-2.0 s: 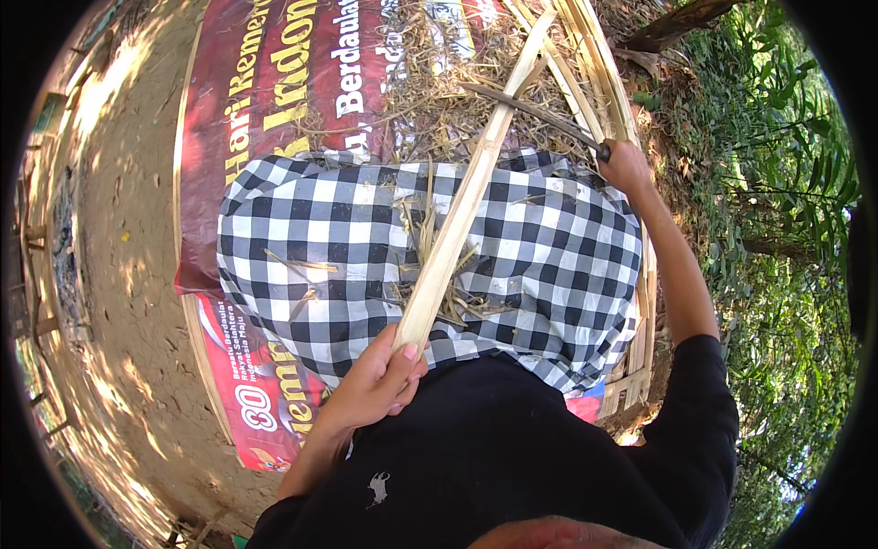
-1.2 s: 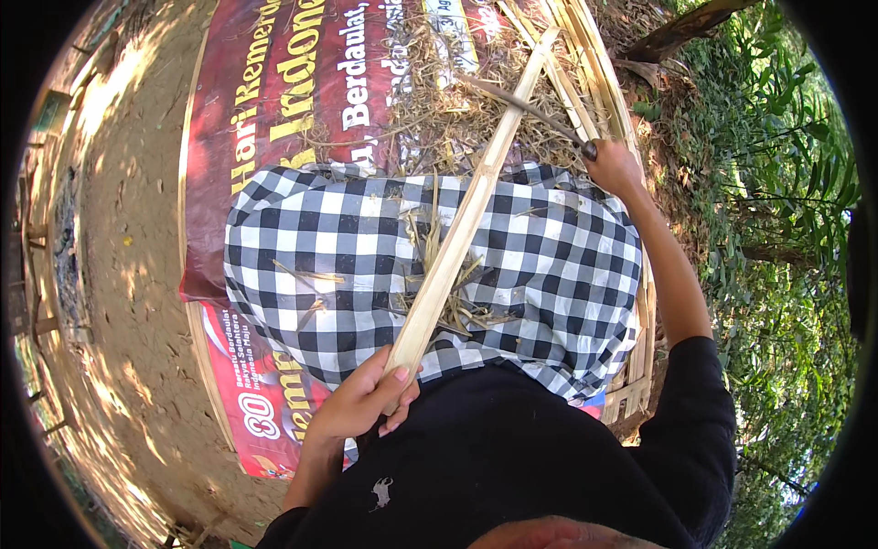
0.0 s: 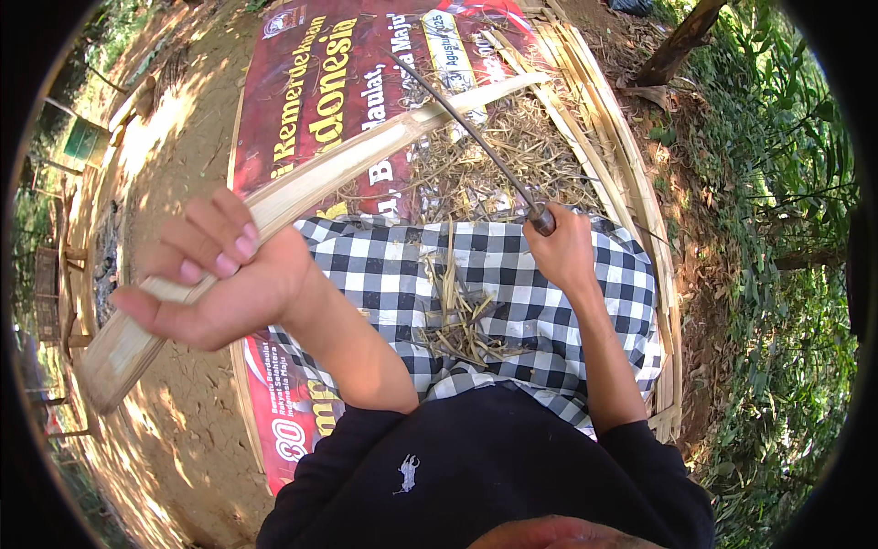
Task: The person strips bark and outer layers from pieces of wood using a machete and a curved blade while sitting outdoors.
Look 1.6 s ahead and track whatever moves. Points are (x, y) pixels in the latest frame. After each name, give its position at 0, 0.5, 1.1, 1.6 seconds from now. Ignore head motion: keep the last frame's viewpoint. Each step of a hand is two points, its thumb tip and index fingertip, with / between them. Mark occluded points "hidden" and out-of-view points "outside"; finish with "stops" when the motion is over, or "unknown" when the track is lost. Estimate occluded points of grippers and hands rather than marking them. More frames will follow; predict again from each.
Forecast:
long pale bamboo strip: (336, 166) (326, 244) (301, 257) (309, 261)
machete with dark handle: (480, 140) (440, 199) (446, 203) (484, 190)
left hand: (121, 302)/(192, 288) (145, 382)/(188, 400) (150, 374)/(185, 398) (152, 379)/(187, 407)
right hand: (532, 226)/(540, 231) (512, 259)/(524, 265) (534, 251)/(542, 253) (536, 253)/(545, 254)

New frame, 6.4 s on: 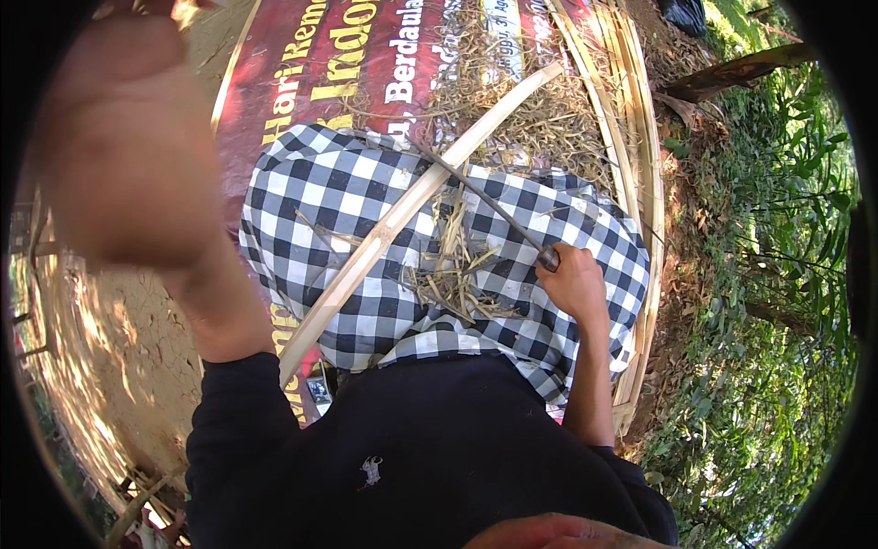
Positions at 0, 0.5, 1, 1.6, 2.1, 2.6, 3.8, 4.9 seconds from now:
long pale bamboo strip: (409, 206) (414, 203) (417, 206) (460, 197) (467, 197) (466, 206) (468, 203) (478, 210)
machete with dark handle: (487, 200) (507, 201) (475, 207) (473, 232) (469, 232) (500, 189) (504, 173) (528, 162)
right hand: (545, 266)/(552, 262) (561, 266)/(568, 265) (541, 281)/(551, 277) (567, 272)/(576, 262) (564, 263)/(569, 253) (582, 228)/(588, 222) (580, 235)/(587, 230) (593, 223)/(601, 224)

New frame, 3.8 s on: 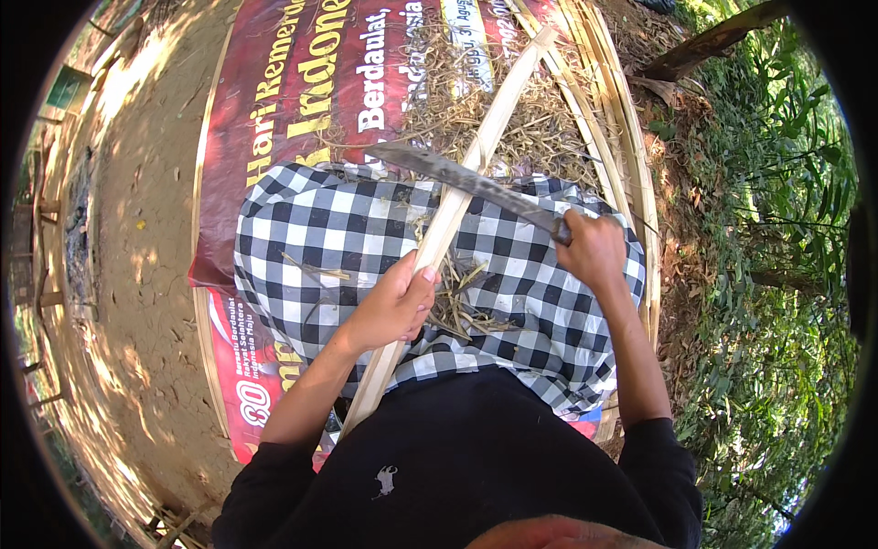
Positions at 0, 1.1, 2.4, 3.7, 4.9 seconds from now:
long pale bamboo strip: (444, 225) (456, 229) (451, 216) (451, 239) (467, 271)
machete with dark handle: (480, 187) (503, 171) (458, 246) (519, 155) (573, 137)
left hand: (434, 268)/(441, 281) (433, 291)/(439, 300) (417, 310)/(428, 317) (422, 318)/(429, 326) (421, 355)/(427, 362)
right hand: (566, 237)/(572, 232) (578, 223)/(586, 222) (559, 242)/(564, 237) (585, 214)/(594, 209) (619, 196)/(624, 192)

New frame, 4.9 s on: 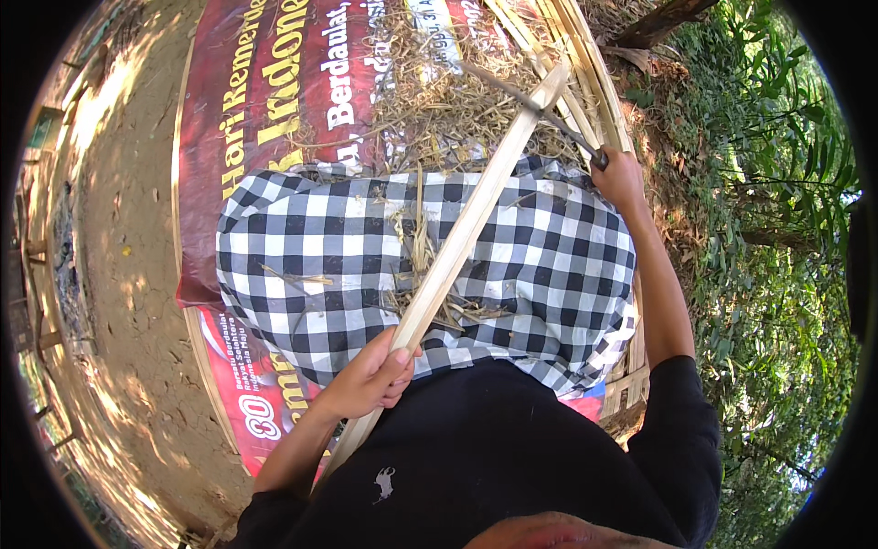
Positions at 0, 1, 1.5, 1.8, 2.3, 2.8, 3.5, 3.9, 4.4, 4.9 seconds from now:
long pale bamboo strip: (449, 261) (417, 229) (381, 221) (355, 215) (375, 204) (372, 202) (360, 209) (342, 201) (317, 204) (324, 205)
machete with dark handle: (542, 113) (491, 113) (506, 97) (513, 106) (500, 117) (505, 122) (482, 132) (500, 111) (498, 106) (483, 105)
left hand: (413, 353)/(421, 358) (362, 277)/(421, 291) (382, 297)/(396, 257) (363, 292)/(367, 269) (381, 256)/(388, 253) (377, 247)/(386, 249) (362, 249)/(376, 254) (348, 244)/(362, 247) (325, 247)/(339, 247) (335, 248)/(347, 247)
right hand: (595, 166)/(601, 162) (549, 198)/(566, 210) (536, 215)/(560, 237) (538, 227)/(562, 250) (531, 237)/(554, 258) (533, 243)/(558, 266) (512, 278)/(512, 269) (517, 267)/(517, 254) (508, 265)/(515, 260) (500, 266)/(514, 268)

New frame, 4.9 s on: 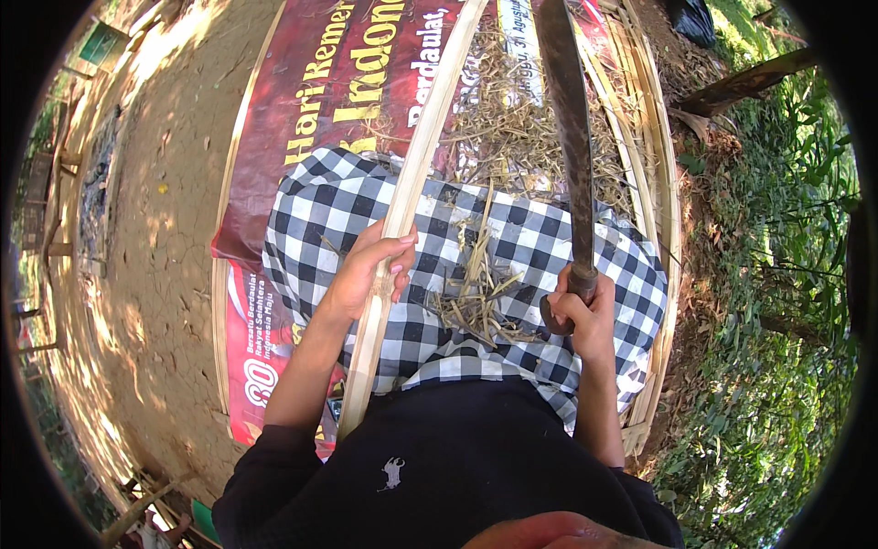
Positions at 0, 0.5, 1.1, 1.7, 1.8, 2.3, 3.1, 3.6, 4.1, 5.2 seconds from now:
long pale bamboo strip: (407, 192) (428, 194) (472, 202) (471, 204) (469, 204) (487, 213) (492, 212) (516, 224) (506, 237) (505, 236)
machete with dark handle: (576, 144) (629, 155) (644, 180) (619, 170) (585, 162) (460, 236) (469, 235) (487, 228) (671, 144) (461, 248)
left hand: (407, 236)/(418, 239) (427, 238)/(433, 239) (470, 247)/(470, 248) (471, 251)/(468, 254) (465, 246)/(465, 254) (467, 263)/(477, 282) (475, 259)/(482, 278) (480, 285)/(485, 303) (470, 293)/(473, 310) (489, 273)/(504, 275)
right hand: (554, 294)/(567, 299) (589, 290)/(595, 293) (604, 295)/(609, 301) (580, 290)/(588, 301) (570, 281)/(577, 297) (553, 285)/(562, 274) (563, 269)/(573, 270) (574, 278)/(580, 271) (672, 225)/(677, 235) (553, 295)/(566, 290)

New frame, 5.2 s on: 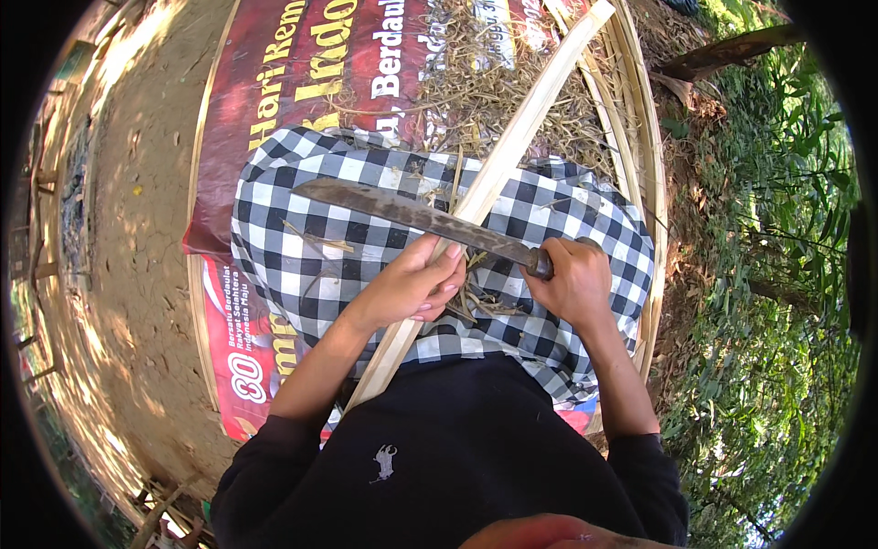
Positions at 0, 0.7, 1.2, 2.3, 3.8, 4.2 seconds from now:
long pale bamboo strip: (476, 206) (452, 196) (431, 192) (504, 204) (490, 202) (501, 210)
machete with dark handle: (432, 221) (596, 131) (623, 164) (494, 228) (462, 216) (473, 224)
left hand: (460, 247)/(478, 247) (442, 236)/(462, 228) (397, 201)/(454, 218) (486, 249)/(496, 260) (469, 264)/(476, 264) (473, 275)/(481, 276)
right hand: (533, 265)/(547, 260) (628, 215)/(635, 226) (625, 236)/(634, 258) (578, 229)/(584, 215) (558, 236)/(565, 224) (561, 247)/(571, 235)

